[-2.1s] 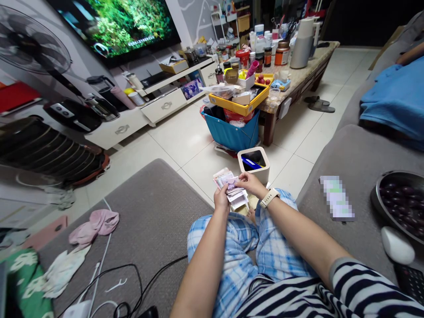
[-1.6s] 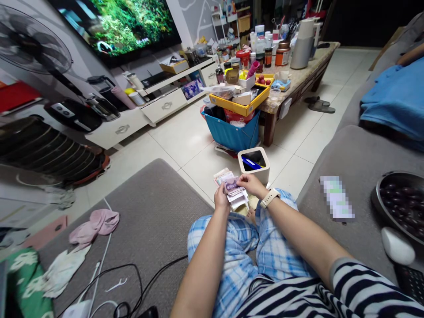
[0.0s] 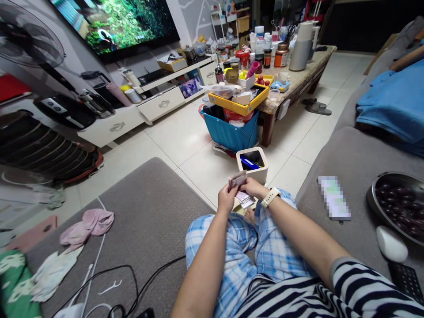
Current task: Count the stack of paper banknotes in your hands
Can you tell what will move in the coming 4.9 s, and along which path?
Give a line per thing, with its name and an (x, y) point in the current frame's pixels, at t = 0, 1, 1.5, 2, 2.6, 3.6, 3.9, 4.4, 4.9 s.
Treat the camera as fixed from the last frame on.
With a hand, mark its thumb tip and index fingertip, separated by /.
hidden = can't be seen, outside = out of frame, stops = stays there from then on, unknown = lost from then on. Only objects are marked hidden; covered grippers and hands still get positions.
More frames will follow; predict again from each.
stack of paper banknotes: (239, 186) (233, 188) (233, 195) (231, 186) (233, 186) (238, 186) (235, 187) stops
left hand: (237, 186)/(235, 183) (236, 186)/(233, 179) (233, 184)/(233, 180) (227, 182)/(227, 178) (230, 183)/(229, 179) (235, 184)/(235, 179) (231, 182)/(233, 180) (233, 185)/(232, 181) (227, 181)/(232, 179)
right hand: (240, 190)/(236, 187) (226, 186)/(226, 161) (225, 190)/(220, 169) unknown

